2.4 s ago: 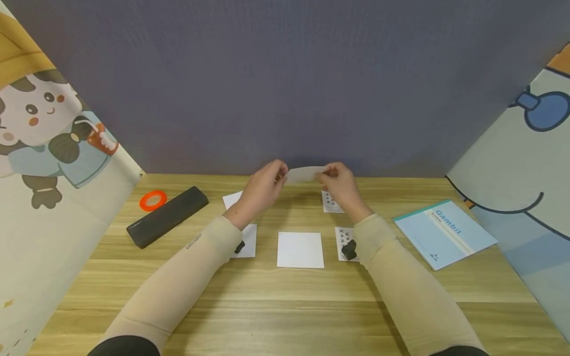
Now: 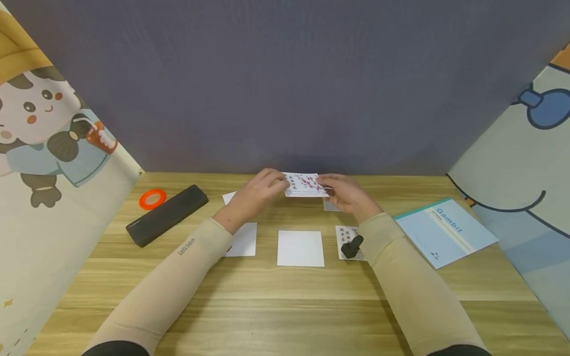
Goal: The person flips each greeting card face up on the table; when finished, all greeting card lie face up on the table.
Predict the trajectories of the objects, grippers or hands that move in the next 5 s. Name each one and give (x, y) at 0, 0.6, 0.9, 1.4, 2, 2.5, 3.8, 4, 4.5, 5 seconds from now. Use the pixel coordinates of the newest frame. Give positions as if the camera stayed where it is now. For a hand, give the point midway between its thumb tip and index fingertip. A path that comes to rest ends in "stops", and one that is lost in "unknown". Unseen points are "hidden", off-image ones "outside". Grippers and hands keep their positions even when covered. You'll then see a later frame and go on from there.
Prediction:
white greeting card with plum blossom print: (305, 185) (299, 184) (296, 185) (291, 187) (292, 190) (295, 196) stops
white greeting card with plum blossom print: (232, 199) (232, 199) (232, 199) (232, 199) (232, 199) (232, 199) (232, 199) (232, 199) (232, 199) (243, 199)
left hand: (284, 187) (276, 177) (269, 178) (275, 185) (279, 191) (281, 197) (271, 186) (260, 185) (240, 195) (233, 205)
right hand: (319, 180) (316, 178) (316, 178) (313, 178) (310, 182) (314, 194) (299, 186) (293, 186) (277, 190) (266, 193)

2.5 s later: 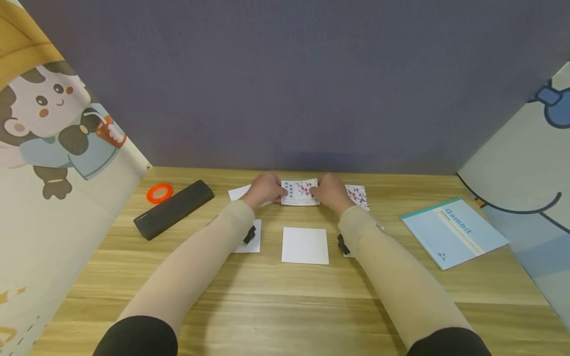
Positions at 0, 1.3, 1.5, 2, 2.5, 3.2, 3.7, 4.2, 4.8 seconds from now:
left hand: (286, 194) (277, 182) (266, 182) (246, 191) (239, 202) (237, 203) (237, 203) (234, 202) (231, 196)
right hand: (319, 192) (304, 184) (298, 183) (283, 187) (272, 189) (267, 194) stops

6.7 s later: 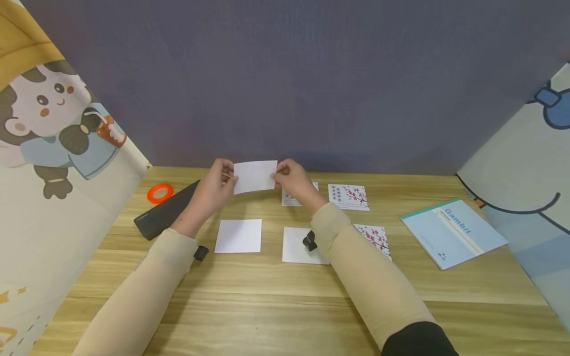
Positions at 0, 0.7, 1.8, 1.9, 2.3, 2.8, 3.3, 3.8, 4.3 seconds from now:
white greeting card with plum blossom print: (255, 176) (256, 173) (267, 180) (266, 182) (264, 184) (263, 183) (260, 181) stops
left hand: (236, 172) (237, 176) (248, 191) (247, 194) (243, 194) (240, 190) (229, 167) (236, 175) (238, 181)

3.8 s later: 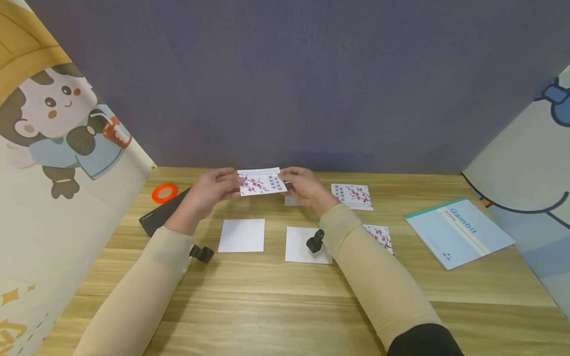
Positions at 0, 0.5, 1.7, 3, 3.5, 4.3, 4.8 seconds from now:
white greeting card with plum blossom print: (262, 181) (261, 183) (251, 195) stops
left hand: (239, 175) (241, 181) (238, 194) (234, 210) (231, 227) (227, 236) (227, 238)
right hand: (280, 174) (280, 174) (268, 192) (265, 193) (263, 218) (262, 228) (263, 232)

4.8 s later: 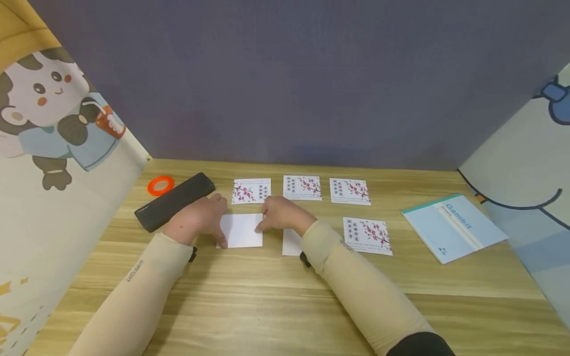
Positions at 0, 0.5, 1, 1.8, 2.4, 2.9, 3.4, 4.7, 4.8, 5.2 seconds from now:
white greeting card with plum blossom print: (240, 230) (240, 229) (241, 228) (242, 224) (245, 213) (246, 201) (247, 196) (252, 191) (254, 192) (255, 200)
left hand: (225, 232) (225, 230) (225, 229) (226, 214) (227, 203) (226, 190) (226, 194) (230, 200) (230, 202) (232, 213)
right hand: (262, 227) (264, 225) (261, 219) (263, 214) (267, 202) (271, 193) (272, 189) stops

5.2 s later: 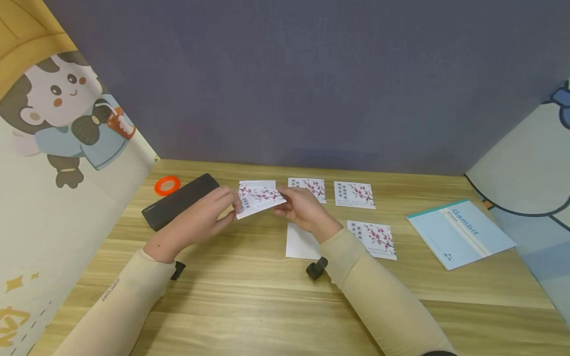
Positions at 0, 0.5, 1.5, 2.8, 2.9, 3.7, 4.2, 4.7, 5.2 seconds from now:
white greeting card with plum blossom print: (260, 201) (259, 206) (254, 204) (249, 225) (248, 227) (249, 232) stops
left hand: (237, 214) (237, 220) (226, 187) (236, 218) (236, 220) (235, 226) (238, 218) (267, 211) (292, 228)
right hand: (278, 191) (276, 194) (274, 195) (269, 217) (268, 219) (269, 224) (270, 216) (302, 201) (324, 216)

